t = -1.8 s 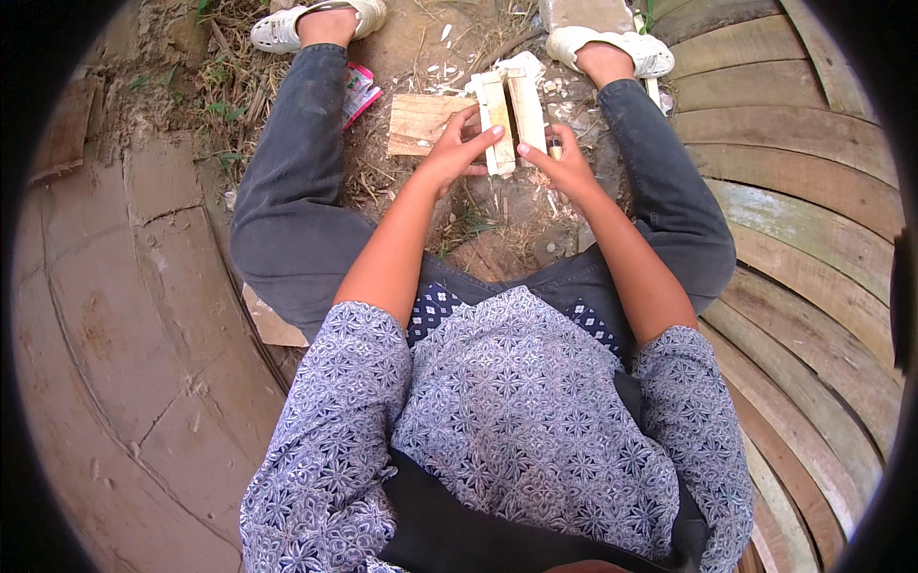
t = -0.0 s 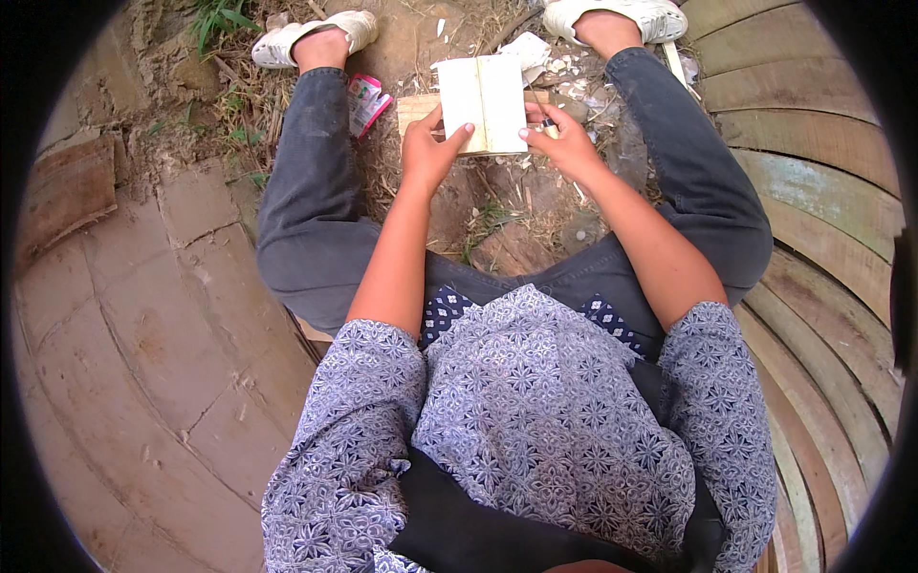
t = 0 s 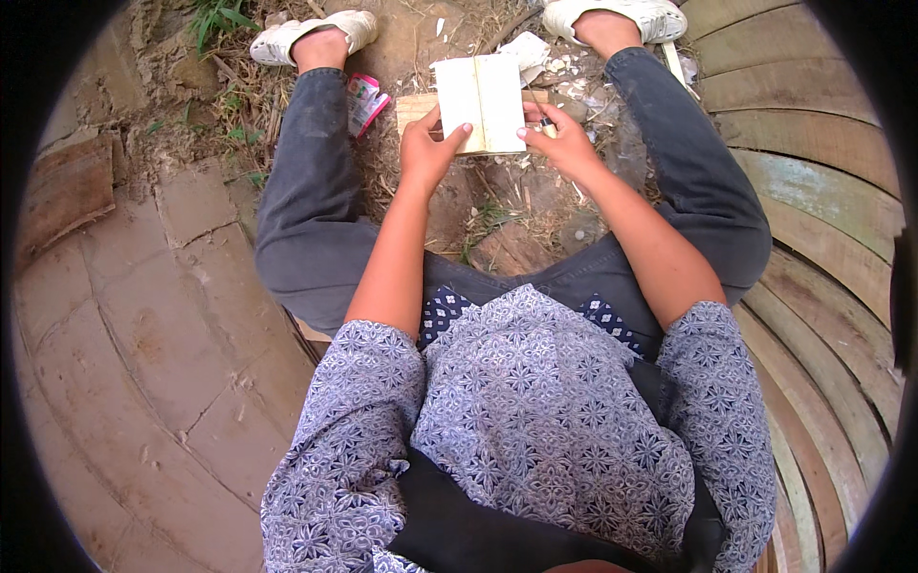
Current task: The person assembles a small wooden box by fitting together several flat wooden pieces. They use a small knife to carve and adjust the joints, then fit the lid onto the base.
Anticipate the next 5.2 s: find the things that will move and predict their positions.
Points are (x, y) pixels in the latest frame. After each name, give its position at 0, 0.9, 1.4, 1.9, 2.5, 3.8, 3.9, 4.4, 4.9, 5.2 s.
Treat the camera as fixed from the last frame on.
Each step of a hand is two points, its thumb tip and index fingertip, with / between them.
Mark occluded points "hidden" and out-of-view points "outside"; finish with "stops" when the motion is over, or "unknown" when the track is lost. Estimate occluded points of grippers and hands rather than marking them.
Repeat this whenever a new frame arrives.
wooden box lid with yellow stain: (479, 103) (476, 105) (469, 95) (467, 96) (472, 96) (423, 94) (423, 96) (433, 99) (497, 107) (489, 101)
wooden box base: hidden hidden (503, 111) (506, 105) (512, 109) (485, 114) (484, 114) (479, 115) (503, 120) (518, 124)
small knife with wooden handle: (548, 127) (548, 118) (532, 128) (528, 137) (540, 136) (549, 134) (548, 134) (543, 136) (559, 133) (552, 126)
left hand: (469, 127)/(456, 106) (467, 130)/(432, 106) (506, 137)/(418, 86) (502, 141)/(422, 80) (498, 149)/(436, 75) (388, 111)/(412, 95) (387, 112)/(413, 96) (425, 121)/(424, 83) (516, 157)/(485, 91) (512, 142)/(462, 83)
right hand: (520, 131)/(526, 109) (526, 119)/(526, 112) (515, 126)/(516, 123) (512, 134)/(509, 134) (525, 135)/(521, 134) (532, 130)/(532, 130) (531, 130)/(531, 130) (525, 130)/(526, 132) (532, 120)/(539, 129) (517, 132)/(538, 128)

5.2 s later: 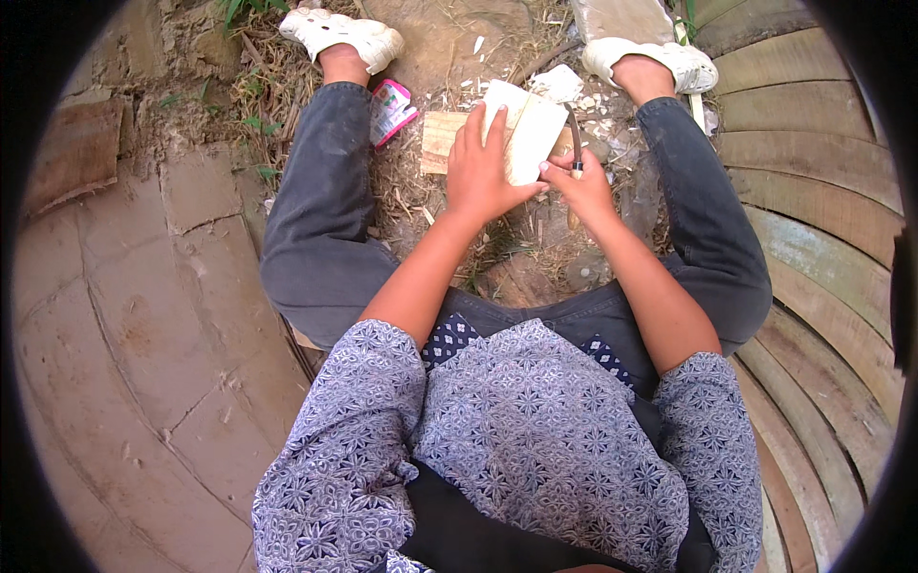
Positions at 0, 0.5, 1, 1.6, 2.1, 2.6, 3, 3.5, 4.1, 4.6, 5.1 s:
wooden box lid with yellow stain: (522, 132) (525, 146) (556, 150) (535, 157) (537, 157) (542, 153) (548, 150) (528, 137) (519, 153) (507, 150) (509, 152)
wooden box base: (543, 157) (564, 166) (584, 161) (559, 159) (558, 160) (562, 161) (567, 153) (533, 159) (522, 170) stops
small knife with wooden handle: (577, 165) (592, 171) (595, 197) (584, 162) (582, 164) (583, 162) (590, 183) (600, 158) (587, 144) stops
left hand: (538, 176)/(499, 109) (531, 158)/(495, 125) (581, 192)/(539, 132) (538, 161)/(520, 121) (537, 163)/(523, 128) (539, 159)/(519, 125) (578, 201)/(522, 135) (505, 189)/(501, 125) (491, 190)/(483, 112) (491, 187)/(482, 131) (493, 189)/(485, 130)
right hand: (543, 166)/(562, 164) (564, 174)/(578, 165) (592, 146)/(588, 158) (557, 146)/(573, 158) (554, 148)/(572, 158) (554, 151)/(574, 156) (559, 146)/(569, 158) (573, 134)/(583, 148) (551, 154)/(573, 143) (563, 187)/(568, 115) (567, 180)/(571, 118)

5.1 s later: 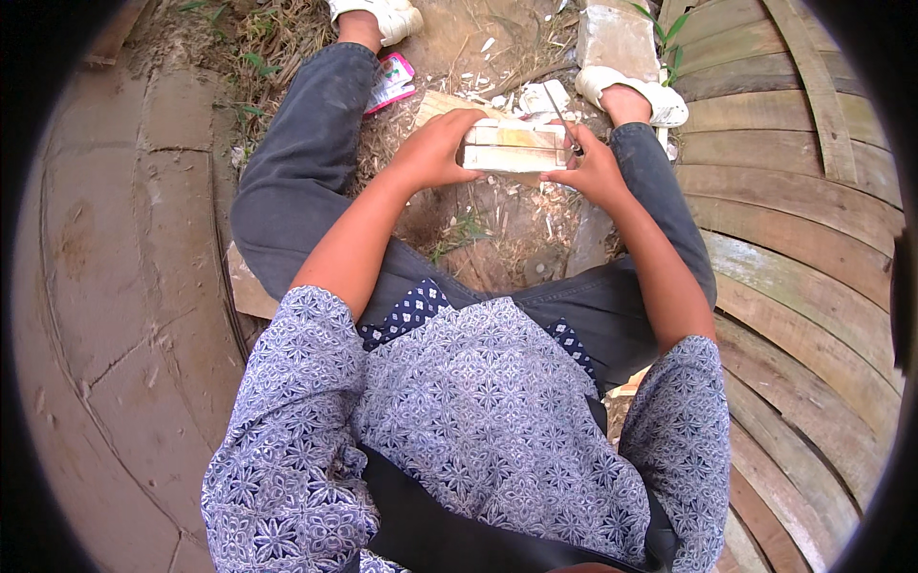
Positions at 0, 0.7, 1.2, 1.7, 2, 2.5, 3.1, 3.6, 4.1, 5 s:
wooden box lid with yellow stain: (514, 135) (510, 121) (483, 122) (492, 112) (492, 112) hidden hidden hidden hidden (498, 136)
wooden box base: (514, 159) (503, 174) (516, 194) (540, 184) (517, 149) (469, 120) (473, 120) (472, 119) (470, 120) (496, 168)
small knife with wooden handle: (574, 145) (571, 169) (573, 178) (599, 170) (603, 152) (547, 122) (544, 116) (543, 118) (536, 125) (564, 152)
left hand: (478, 172)/(485, 117) (470, 115)/(463, 100) (430, 106)/(434, 119) (525, 224)/(532, 179) (501, 178)/(485, 145) (444, 144)/(405, 108) (460, 170)/(448, 100) (464, 171)/(446, 101) (460, 175)/(429, 97) (449, 180)/(446, 129)
right hand: (547, 176)/(560, 124) (534, 173)/(560, 163) (545, 187)/(556, 169) (577, 164)/(579, 158) (580, 131)/(583, 136) (515, 120)/(532, 117) (515, 119)/(532, 114) (514, 118)/(530, 114) (514, 118)/(521, 122) (533, 151)/(548, 150)

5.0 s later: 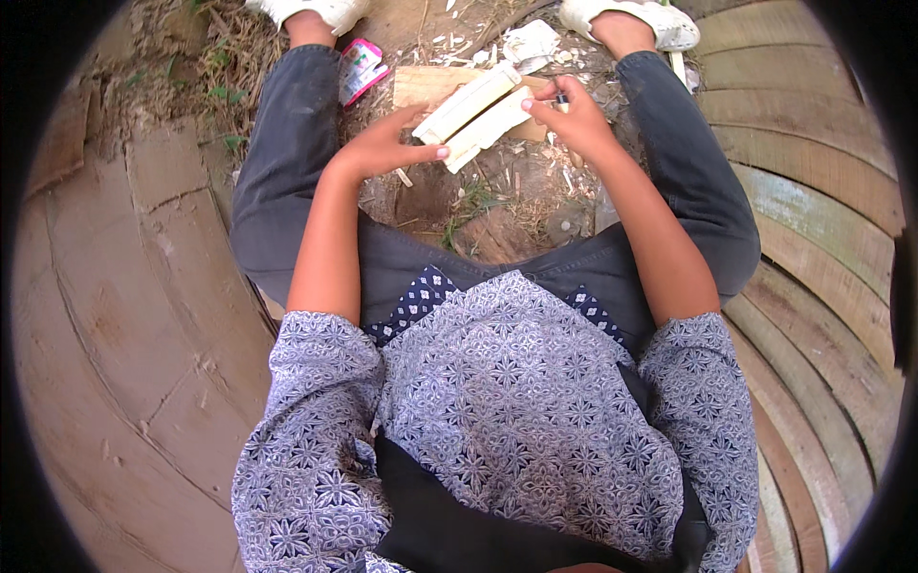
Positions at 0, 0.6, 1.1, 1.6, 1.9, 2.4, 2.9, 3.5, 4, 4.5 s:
wooden box lid with yellow stain: (465, 103) (476, 97) (478, 93) (486, 88) (487, 87) (491, 85) stops
wooden box base: (488, 130) (495, 123) (495, 118) (500, 114) stops
left hand: (439, 155)/(427, 101) (481, 161)/(454, 91) (482, 150)/(453, 89) (484, 144)/(464, 82) (485, 145)/(463, 81) (490, 144)/(463, 83) (490, 145)/(460, 87) (486, 147)/(459, 86) (488, 145)/(459, 88) (494, 142)/(459, 87)
right hand: (522, 104)/(543, 98) (525, 100)/(549, 92) (524, 93)/(546, 89) (531, 93)/(550, 92) stops

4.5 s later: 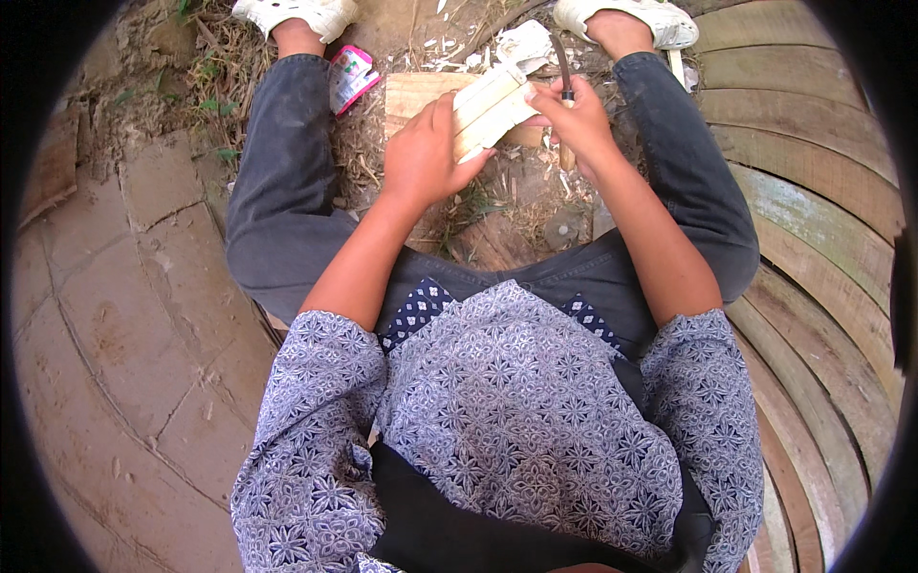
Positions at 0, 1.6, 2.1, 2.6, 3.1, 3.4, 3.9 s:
wooden box lid with yellow stain: (485, 95) hidden hidden hidden hidden (518, 136) (513, 124)
wooden box base: (496, 120) (528, 98) (517, 115) (514, 118) (460, 132) (457, 136) (432, 149)
small knife with wooden handle: (568, 96) (586, 35) (569, 49) (580, 49) (545, 102) (543, 99) (551, 70)
left hand: (488, 150)/(451, 95) (498, 133)/(456, 70) (493, 126)/(440, 62) (488, 131)/(438, 65) (394, 88)/(435, 87) (379, 96)/(434, 95) (384, 100)/(446, 101)
right hand: (529, 95)/(550, 90) (569, 78)/(565, 61) (549, 110)/(557, 70) (559, 140)/(561, 67) (493, 131)/(533, 99) (508, 99)/(534, 105) (535, 78)/(529, 91)

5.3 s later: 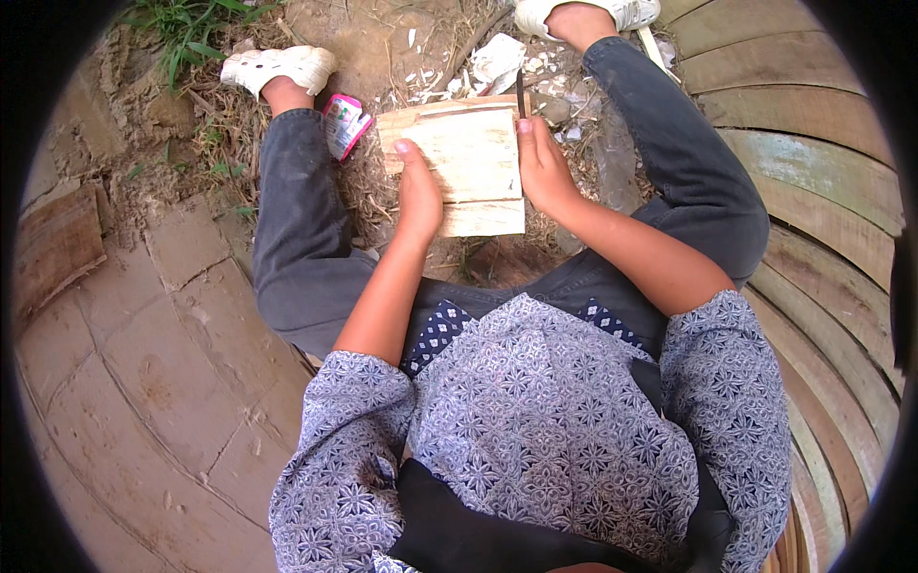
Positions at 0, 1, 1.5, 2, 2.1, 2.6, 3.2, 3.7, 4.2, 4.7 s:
wooden box lid with yellow stain: hidden hidden hidden (462, 183) (460, 185) (465, 182) (491, 188) (482, 188) (489, 190) (480, 185)
wooden box base: (462, 168) (486, 164) (506, 161) (508, 160) (504, 161) (510, 162) (533, 167) stops
small knife with wooden handle: (521, 103) (520, 81) hidden hidden hidden hidden hidden hidden hidden hidden
left hand: (397, 141)/(427, 140) (442, 152)/(411, 112) (472, 148)/(430, 125) (484, 140)/(453, 141) (480, 140)/(451, 142) (474, 143)/(445, 137) (464, 141)/(454, 131) (449, 136)/(438, 127) (456, 142)/(443, 132) (446, 133)/(438, 124)
right hand: (524, 119)/(519, 127) (543, 95)/(517, 111) (548, 96)/(521, 118) (526, 98)/(516, 107) (517, 106)/(514, 109) (524, 103)/(514, 112) (523, 105)/(503, 125) (521, 101)/(508, 116) (522, 102)/(506, 122) (527, 100)/(512, 115)

